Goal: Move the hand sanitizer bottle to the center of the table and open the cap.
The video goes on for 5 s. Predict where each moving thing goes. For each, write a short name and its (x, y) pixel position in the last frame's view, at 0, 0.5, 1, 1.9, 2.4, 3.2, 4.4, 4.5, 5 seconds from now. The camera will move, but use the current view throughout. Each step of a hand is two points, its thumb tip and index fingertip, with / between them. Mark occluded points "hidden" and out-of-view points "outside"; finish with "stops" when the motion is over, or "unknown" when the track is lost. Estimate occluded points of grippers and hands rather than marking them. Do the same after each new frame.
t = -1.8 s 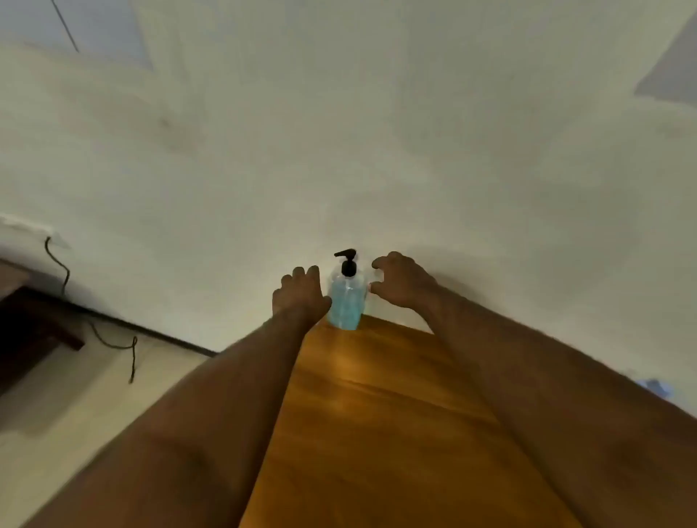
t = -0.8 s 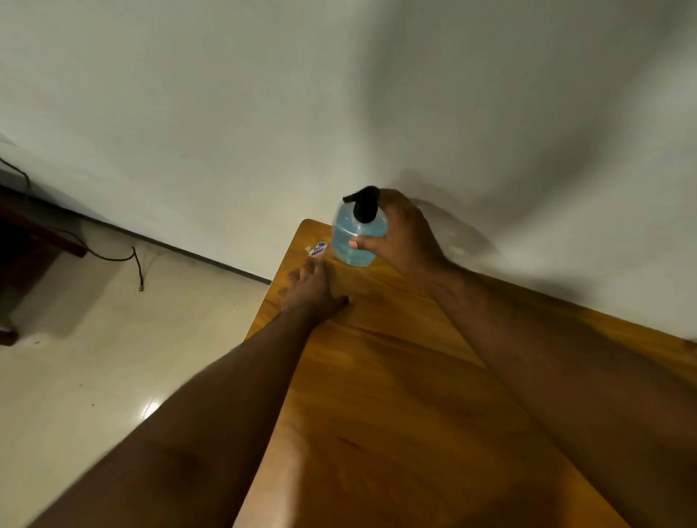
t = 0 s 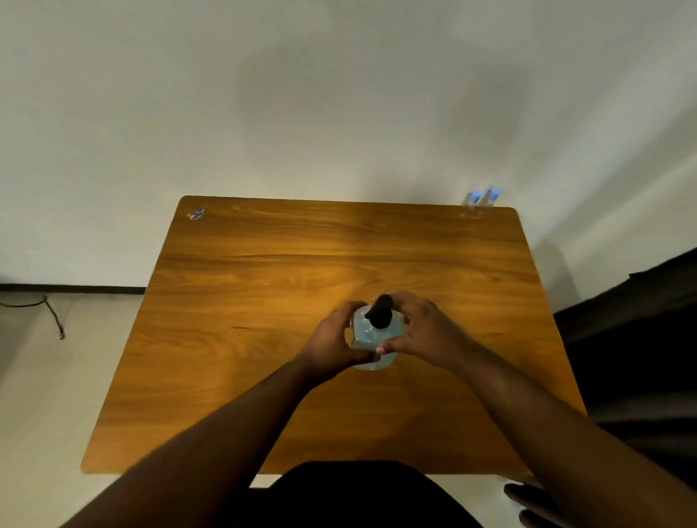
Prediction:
clear bottle of blue hand sanitizer: (376, 337) (385, 342) (387, 342) (389, 341) (390, 339) stops
black pump cap with white tube: (380, 315) (400, 317) (399, 320) (399, 317) (399, 318) (401, 320) (441, 258) (452, 248) (432, 275)
left hand: (384, 353)/(373, 307) (399, 357)/(383, 308) (391, 355)/(383, 307) (410, 346)/(385, 308) (409, 347)/(384, 306) (406, 348)/(384, 309) (410, 351)/(384, 310) stops
right hand: (375, 349)/(366, 307) (380, 324)/(398, 317) (395, 335)/(381, 316) (392, 335)/(399, 285) (382, 338)/(403, 292) (382, 338)/(401, 288) (426, 276)/(445, 230) (436, 264)/(460, 218) (423, 291)/(436, 249)

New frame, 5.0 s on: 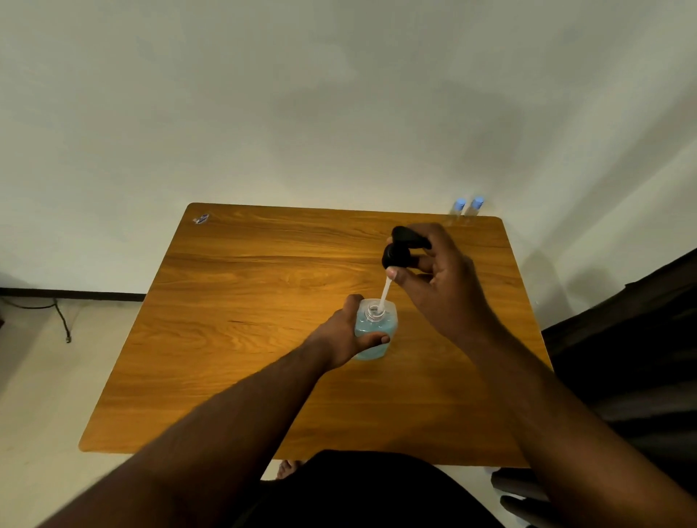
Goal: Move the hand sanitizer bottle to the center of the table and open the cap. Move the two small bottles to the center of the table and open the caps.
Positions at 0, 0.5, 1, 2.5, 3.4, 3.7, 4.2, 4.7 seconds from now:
black pump cap with white tube: (396, 254) (377, 230) (256, 312) (266, 320) stops
small clear bottle: (454, 214) hidden hidden hidden (466, 205) (461, 217) (483, 271) (481, 309)
small blue cap: (458, 204) (458, 204) (458, 204) (458, 204) (463, 199) (458, 215) (484, 266) (488, 301)
left hand: (389, 336)/(368, 300) (376, 355)/(345, 279) (220, 355)/(216, 305) (369, 256)/(372, 219) (435, 278)/(431, 234) (433, 280)/(430, 236) (486, 300)/(464, 267) (490, 317)/(483, 298)
right hand: (388, 268)/(399, 230) (369, 252)/(371, 202) (260, 305)/(240, 311) (434, 231)/(419, 223) (470, 219)/(457, 198) (461, 217)/(453, 209) (477, 268)/(479, 262) (485, 306)/(482, 300)

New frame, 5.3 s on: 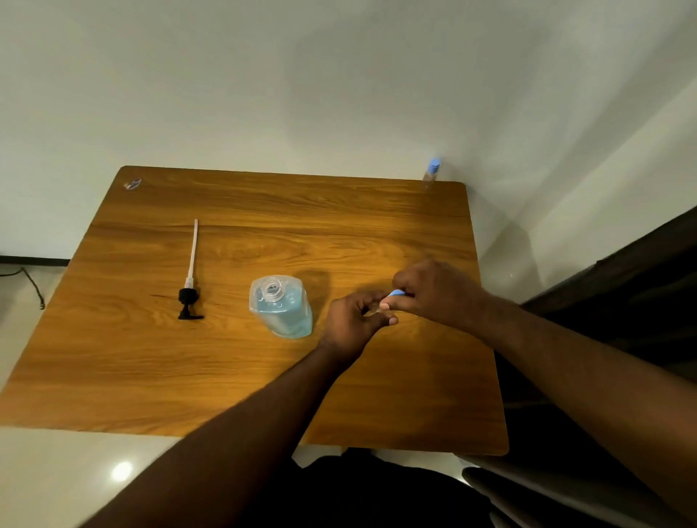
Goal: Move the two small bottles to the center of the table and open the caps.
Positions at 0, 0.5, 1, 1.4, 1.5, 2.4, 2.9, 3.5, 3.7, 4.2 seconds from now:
small clear bottle: (378, 308) (372, 312) (366, 312) (362, 312) (360, 316) (359, 320) stops
small blue cap: (396, 295) (384, 304) (397, 306) (405, 307) (400, 313) (385, 328) stops
small clear bottle: (428, 180) (428, 180) (428, 180) (428, 180) (428, 180) (428, 180) (428, 180) (427, 180) (426, 181) (405, 221)
small blue cap: (433, 167) (433, 167) (433, 167) (433, 167) (433, 167) (433, 167) (433, 167) (427, 183) (425, 189) (419, 206)
left hand: (395, 318)/(393, 295) (389, 316)/(384, 307) (376, 319)/(382, 314) (369, 323)/(366, 304) (367, 326)/(363, 308) (382, 307)/(353, 274) (389, 267)/(379, 231) (383, 264)/(389, 225) (383, 264)/(389, 224) (403, 238)/(388, 204)
right hand: (385, 304)/(400, 294) (389, 297)/(374, 298) (391, 306)/(385, 316) (410, 317)/(397, 296) (405, 324)/(393, 309) (389, 344)/(383, 299) (432, 247)/(423, 227) (438, 179)/(424, 161) (431, 174)/(427, 163) (413, 206)/(413, 201)

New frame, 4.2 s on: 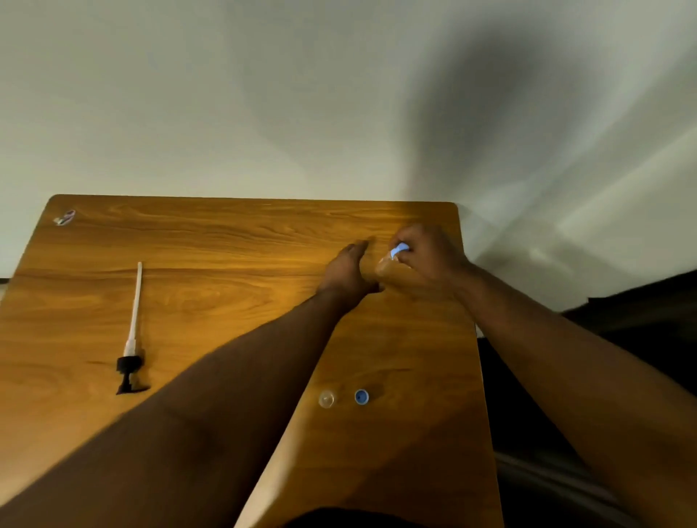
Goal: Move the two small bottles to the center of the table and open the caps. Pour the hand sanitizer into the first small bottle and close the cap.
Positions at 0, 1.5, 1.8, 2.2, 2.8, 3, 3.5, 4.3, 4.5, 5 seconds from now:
clear bottle of blue hand sanitizer: (228, 389) (228, 389) (228, 389) (228, 389) (228, 389) (228, 389) (236, 393) (91, 355) (63, 341) (56, 307)
small clear bottle: (384, 265) (326, 352) (324, 342) (320, 352) (321, 343) (284, 340) (117, 415) outside outside outside
small blue cap: (400, 250) (339, 345) (356, 310) (361, 355) (354, 358) stops
left hand: (382, 288)/(364, 243) (347, 364)/(340, 360) (338, 359)/(330, 332) (331, 365)/(323, 339) (333, 356)/(329, 341) (302, 351)/(297, 330) (125, 431)/(123, 383) outside outside outside
right hand: (391, 253)/(392, 244) (331, 352)/(325, 333) (359, 316)/(336, 299) (363, 362)/(353, 344) (351, 357)/(352, 320) (323, 356)/(321, 328) (197, 444)/(210, 365) (10, 434)/outside outside outside

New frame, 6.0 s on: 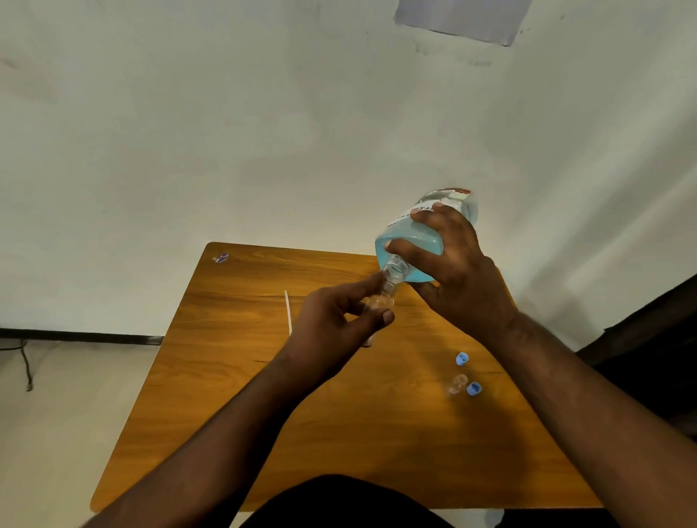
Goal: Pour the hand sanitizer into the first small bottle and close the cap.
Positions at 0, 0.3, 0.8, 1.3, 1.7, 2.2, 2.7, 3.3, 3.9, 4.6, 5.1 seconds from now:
clear bottle of blue hand sanitizer: (424, 235) (423, 227) (417, 220) (415, 217) (414, 219) (414, 222) (423, 228) (435, 232) (429, 236) (407, 312) (395, 341)
small clear bottle: (379, 304) (379, 298) (373, 292) (370, 289) (370, 292) (368, 296) (376, 302) (390, 305) (386, 301) (394, 294) (400, 318)
left hand: (390, 312)/(385, 267) (389, 305)/(385, 260) (383, 295)/(377, 250) (380, 293)/(374, 248) (380, 298)/(374, 251) (381, 305)/(376, 255) (390, 312)/(386, 258) (403, 315)/(396, 263) (400, 311)/(389, 259) (400, 308)/(378, 249) (409, 327)/(402, 303)
right hand: (408, 276)/(396, 241) (408, 266)/(395, 231) (402, 261)/(390, 226) (400, 258)/(387, 222) (400, 262)/(386, 225) (400, 265)/(386, 228) (409, 269)/(393, 232) (423, 273)/(406, 238) (413, 274)/(404, 233) (388, 319)/(406, 272) (383, 350)/(384, 311)

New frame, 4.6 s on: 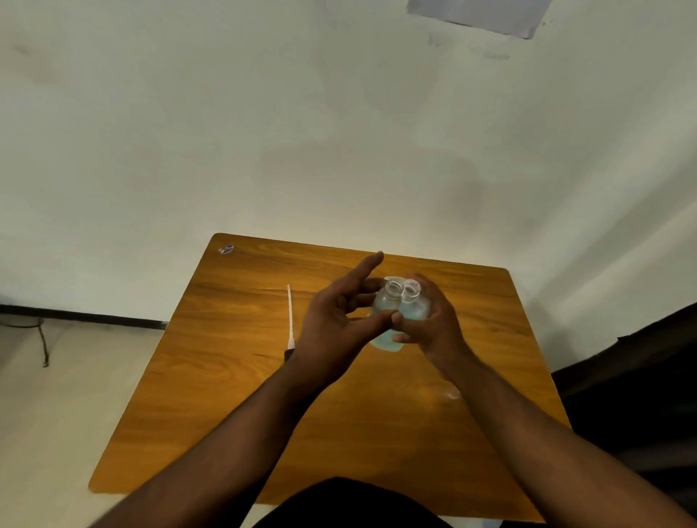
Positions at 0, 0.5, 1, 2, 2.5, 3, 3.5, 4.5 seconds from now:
clear bottle of blue hand sanitizer: (404, 317) (392, 344) (389, 333) stops
small clear bottle: (388, 300) (396, 323) (425, 328) (474, 348) (478, 338) (473, 335) (467, 339) (481, 337)
small blue cap: (463, 364) (463, 364) (464, 366) (466, 370) (524, 312) (496, 316) (492, 324) (504, 328)
left hand: (394, 316)/(374, 253) (404, 334)/(399, 308) (434, 341)/(425, 317) (483, 362)/(470, 340) (489, 352)/(477, 328) (482, 346)/(473, 312) (480, 350)/(476, 315) (495, 347)/(489, 312)
right hand: (384, 324)/(407, 275) (379, 353)/(384, 313) (447, 374)/(437, 345) (468, 377)/(456, 371) (512, 324)/(515, 300) (492, 326)/(480, 298) (478, 335)/(488, 328) (487, 299)/(524, 314)

